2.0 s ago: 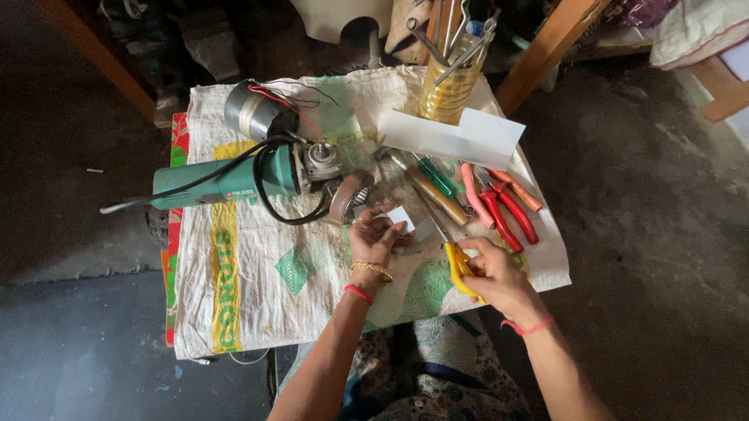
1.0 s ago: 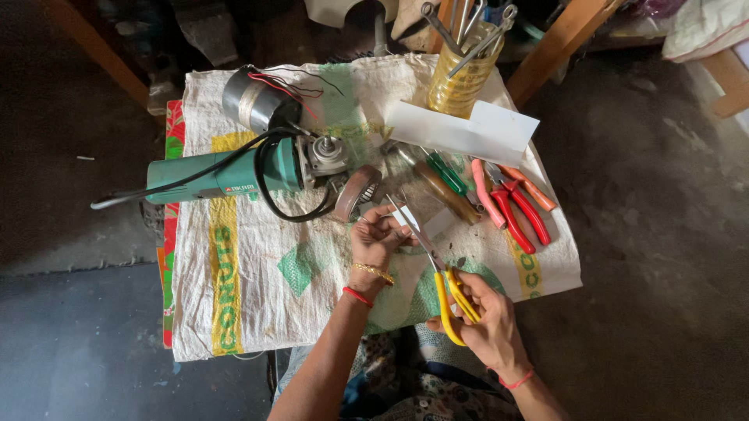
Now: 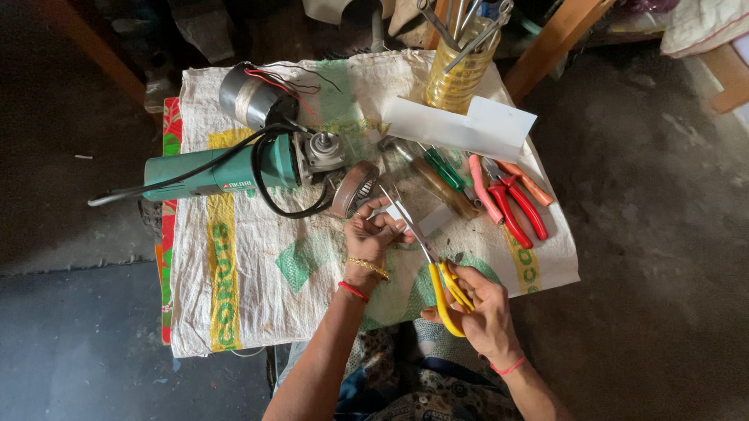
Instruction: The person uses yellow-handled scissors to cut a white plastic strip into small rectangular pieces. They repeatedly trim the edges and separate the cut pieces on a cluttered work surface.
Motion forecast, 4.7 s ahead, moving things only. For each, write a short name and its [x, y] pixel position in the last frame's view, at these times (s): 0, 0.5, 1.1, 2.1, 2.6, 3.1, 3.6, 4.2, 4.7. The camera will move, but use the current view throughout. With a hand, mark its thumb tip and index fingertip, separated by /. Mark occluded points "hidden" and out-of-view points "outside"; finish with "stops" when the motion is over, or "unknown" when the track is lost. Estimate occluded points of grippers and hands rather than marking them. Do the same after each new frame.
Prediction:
left hand: [401, 221]/[392, 202] [402, 224]/[394, 205] [402, 226]/[399, 215] [402, 226]/[398, 219] [399, 224]/[393, 219] [400, 223]/[397, 219] stops
right hand: [435, 309]/[440, 271] [439, 312]/[443, 275] [415, 320]/[438, 275] [425, 311]/[432, 276] [421, 316]/[432, 271] [425, 314]/[430, 276] [430, 312]/[432, 278] [439, 309]/[437, 281] [443, 298]/[439, 282]

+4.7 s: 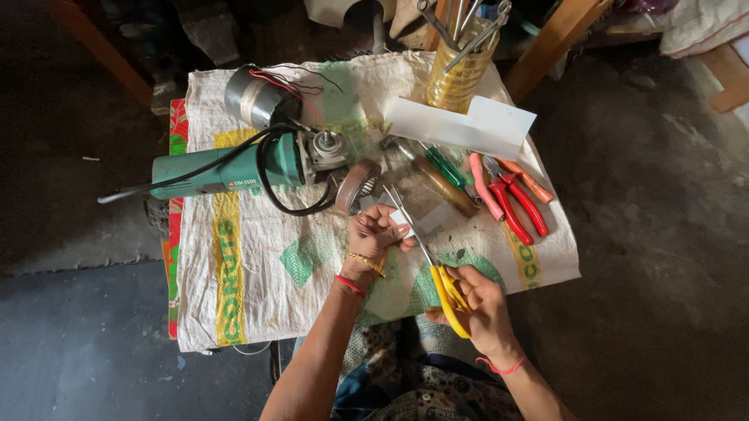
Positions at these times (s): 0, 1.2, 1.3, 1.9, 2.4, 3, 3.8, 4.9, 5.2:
yellow-handled scissors: [432, 262] [430, 253] [430, 251] [428, 255] [429, 256] [431, 256] [431, 250] [465, 196] [477, 197]
small white plastic piece: [400, 220] [406, 220] [405, 219] [406, 229] [407, 232] [409, 233] [413, 236] hidden hidden
left hand: [404, 228]/[401, 217] [409, 227]/[406, 222] [408, 226]/[405, 220] [403, 222]/[406, 225] [406, 226]/[407, 230] [410, 228]/[411, 231] [416, 233]/[415, 236] [382, 223]/[387, 214] [373, 229]/[377, 205]
right hand: [445, 295]/[440, 280] [446, 302]/[441, 273] [445, 299]/[441, 273] [424, 314]/[441, 279] [439, 303]/[442, 281] [443, 295]/[443, 284] [438, 290]/[439, 272] [471, 221]/[476, 202] [441, 224]/[432, 214]

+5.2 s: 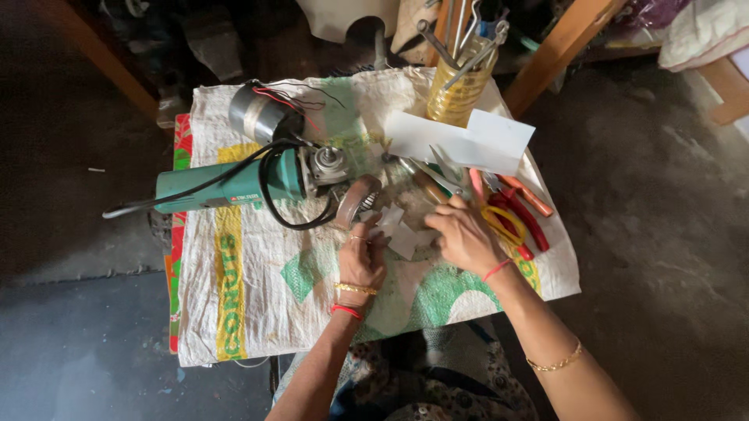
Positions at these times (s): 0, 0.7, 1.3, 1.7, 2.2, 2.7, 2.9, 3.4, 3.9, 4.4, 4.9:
short white plastic strip: [426, 236] [402, 242] [410, 235] [425, 229] stops
left hand: [373, 242]/[377, 218] [391, 243]/[385, 239] [400, 249]/[393, 240] [415, 247]/[409, 236] [408, 245]/[405, 241] [377, 218]/[400, 234] [392, 233]/[401, 237] [408, 239]/[407, 239] stops
right hand: [441, 237]/[432, 227] [413, 235]/[402, 234] [409, 247]/[405, 237] [423, 236]/[417, 232] [421, 237]/[420, 235] [422, 234]/[422, 236] [422, 233]/[423, 236] [419, 238]/[421, 233] [419, 238]/[421, 233] [422, 234]/[416, 237] [420, 232]/[415, 236]

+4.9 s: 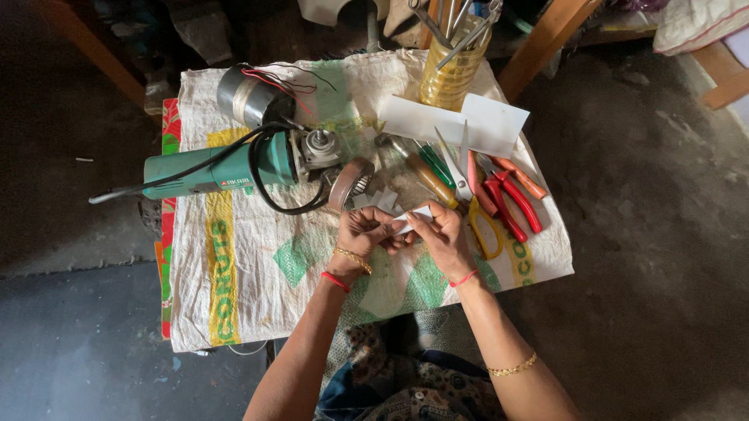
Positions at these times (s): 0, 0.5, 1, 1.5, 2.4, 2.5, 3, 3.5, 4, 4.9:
yellow-handled scissors: [468, 196] [468, 196] [457, 198] [468, 223] [433, 252] [428, 253] [432, 251] [432, 251] [435, 255] [459, 227]
short white plastic strip: [413, 218] [412, 223] [405, 212] [405, 212] [399, 215] [403, 213] [400, 216] [401, 216] [406, 218] [397, 219]
right hand: [412, 218]/[407, 223] [285, 307]/[281, 279] [458, 244]/[483, 209] [464, 261]/[478, 226] [452, 279]/[441, 272] [449, 281]/[440, 276] [457, 277]/[443, 277] [459, 279]/[440, 276] [459, 285]/[448, 279] [446, 267]/[466, 249]

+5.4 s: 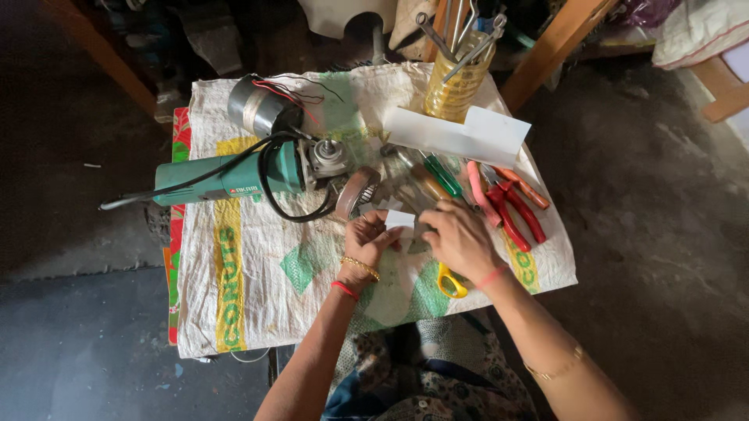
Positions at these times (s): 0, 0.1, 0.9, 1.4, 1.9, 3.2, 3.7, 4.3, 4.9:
yellow-handled scissors: [435, 248] [435, 248] [438, 234] [442, 241] [453, 264] [441, 264] stops
right hand: [435, 235]/[431, 224] [434, 233]/[429, 221] [435, 271]/[454, 241] [454, 283]/[466, 249] [453, 320]/[465, 274] [455, 304]/[451, 271] [478, 307]/[457, 279] [450, 310]/[452, 284] [449, 306]/[451, 279]

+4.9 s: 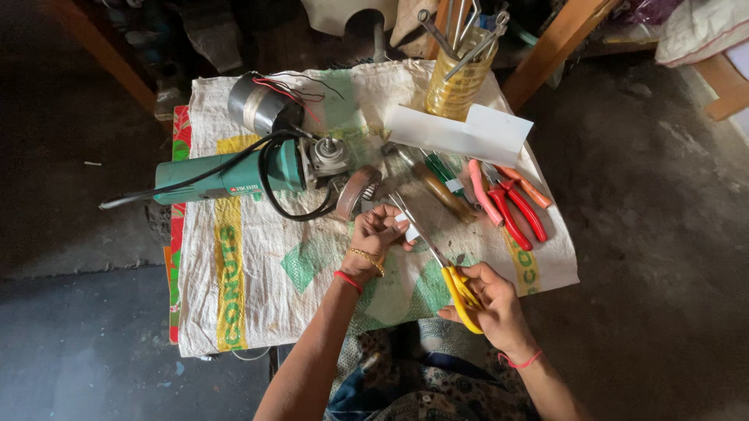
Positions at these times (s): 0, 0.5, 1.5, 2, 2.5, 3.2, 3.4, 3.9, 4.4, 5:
yellow-handled scissors: [444, 264] [438, 261] [429, 255] [433, 257] [430, 260] [437, 252] [450, 233] [460, 195] [460, 205] [455, 203]
short white plastic strip: [407, 227] [405, 231] [410, 241] [412, 237] [410, 240] [418, 235] [434, 221] [426, 214] [404, 254] hidden
left hand: [404, 224]/[403, 220] [404, 228]/[401, 226] [407, 229]/[405, 233] [407, 225]/[409, 228] [410, 229]/[410, 233] [421, 228]/[418, 232] [434, 214]/[434, 218] [423, 216]/[422, 204] [402, 258]/[396, 255] [370, 235]/[359, 226]
right hand: [450, 306]/[452, 278] [441, 309]/[448, 280] [420, 311]/[445, 270] [442, 300]/[448, 278] [426, 308]/[442, 279] [444, 289]/[447, 268] [463, 266]/[464, 253] [467, 230]/[479, 180] [451, 234]/[454, 224] [409, 206]/[413, 206]

